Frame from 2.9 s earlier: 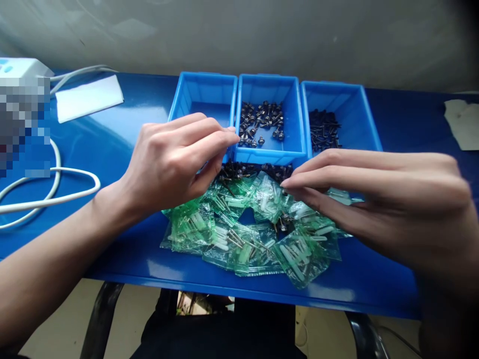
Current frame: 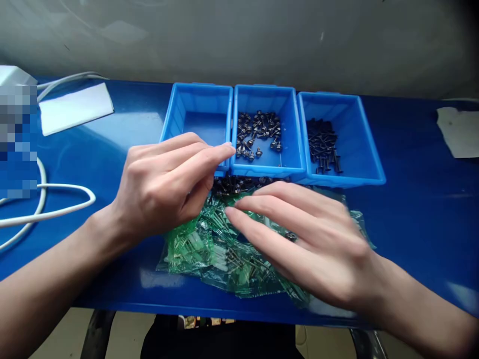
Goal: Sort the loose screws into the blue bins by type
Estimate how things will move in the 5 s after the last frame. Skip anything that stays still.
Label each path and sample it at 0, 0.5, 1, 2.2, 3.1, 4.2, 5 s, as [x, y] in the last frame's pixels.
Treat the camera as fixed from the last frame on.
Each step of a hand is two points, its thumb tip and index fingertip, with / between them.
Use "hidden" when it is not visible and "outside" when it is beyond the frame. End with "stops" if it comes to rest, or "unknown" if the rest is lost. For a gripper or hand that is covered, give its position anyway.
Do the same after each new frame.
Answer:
left hand: [211, 167]/[236, 153] [181, 145]/[208, 134] [203, 158]/[228, 152] [204, 162]/[229, 156] [208, 166]/[231, 159] stops
right hand: [256, 219]/[240, 214] [273, 189]/[259, 181] unknown

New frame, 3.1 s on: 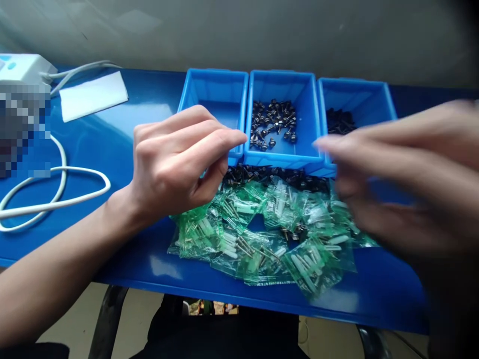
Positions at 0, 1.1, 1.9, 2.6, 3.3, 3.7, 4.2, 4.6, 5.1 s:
left hand: [225, 151]/[248, 145] [224, 150]/[247, 143] [224, 149]/[246, 142] [224, 151]/[246, 144] [237, 159]/[261, 137] [241, 158]/[264, 141] [231, 135]/[247, 124] [222, 123]/[235, 119] [222, 129]/[235, 125]

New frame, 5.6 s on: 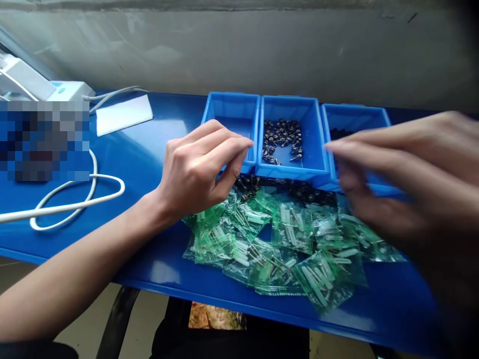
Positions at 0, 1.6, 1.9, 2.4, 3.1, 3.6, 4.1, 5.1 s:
thin black screw: hidden hidden hidden hidden [268, 182] [286, 191] hidden hidden
left hand: [243, 152]/[255, 150] [243, 158]/[261, 146] [241, 158]/[260, 146] [242, 159]/[259, 147] [245, 164]/[265, 152] [246, 163]/[266, 155] stops

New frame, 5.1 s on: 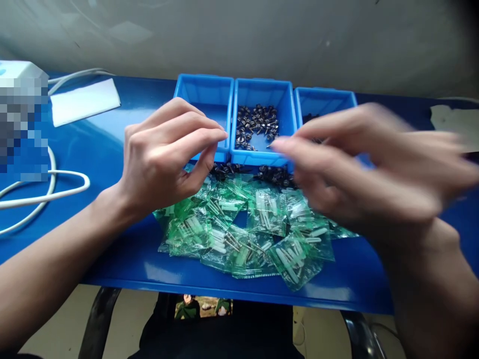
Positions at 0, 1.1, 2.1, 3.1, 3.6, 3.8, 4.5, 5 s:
dark round-head screw: hidden hidden hidden [230, 170] [247, 161] [257, 165] hidden hidden
left hand: [214, 150]/[232, 141] [213, 151]/[233, 143] [230, 167]/[240, 160] [224, 174]/[219, 180] [240, 172]/[245, 167] [239, 168]/[244, 164] [223, 163]/[239, 148] [228, 174]/[244, 159]
right hand: [300, 163]/[283, 146] [290, 176]/[269, 185] unknown

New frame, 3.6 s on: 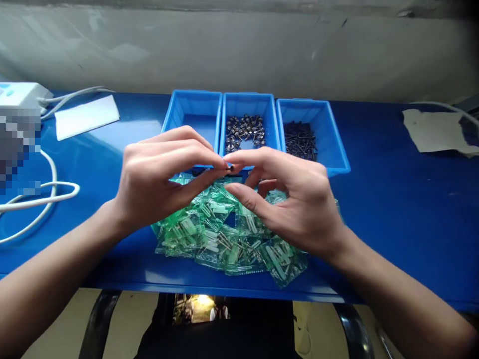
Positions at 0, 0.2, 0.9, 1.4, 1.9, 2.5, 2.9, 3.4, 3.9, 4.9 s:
shiny round-head screw: hidden hidden hidden hidden hidden [239, 175] [266, 132] hidden hidden hidden
left hand: [226, 176]/[229, 171] [225, 172]/[228, 169] [213, 169]/[225, 155] [217, 178]/[230, 164] [213, 174]/[223, 169] [214, 164]/[232, 163] [216, 154]/[231, 155] [206, 149]/[233, 149] [211, 155]/[233, 150] [225, 165]/[225, 163]
right hand: [231, 185]/[227, 167] [247, 168]/[244, 172] [271, 181]/[261, 189] [274, 182]/[264, 191] [258, 176]/[250, 180] [254, 178]/[252, 188] [281, 137]/[267, 132] [221, 180]/[213, 179] [244, 173]/[237, 181] [272, 150]/[266, 124]

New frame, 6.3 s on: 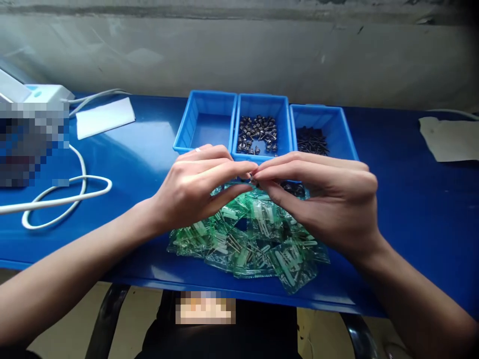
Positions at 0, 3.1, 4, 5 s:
right hand: [265, 182]/[254, 186] [266, 178]/[256, 175] [338, 124]/[334, 104] [266, 179]/[256, 168]

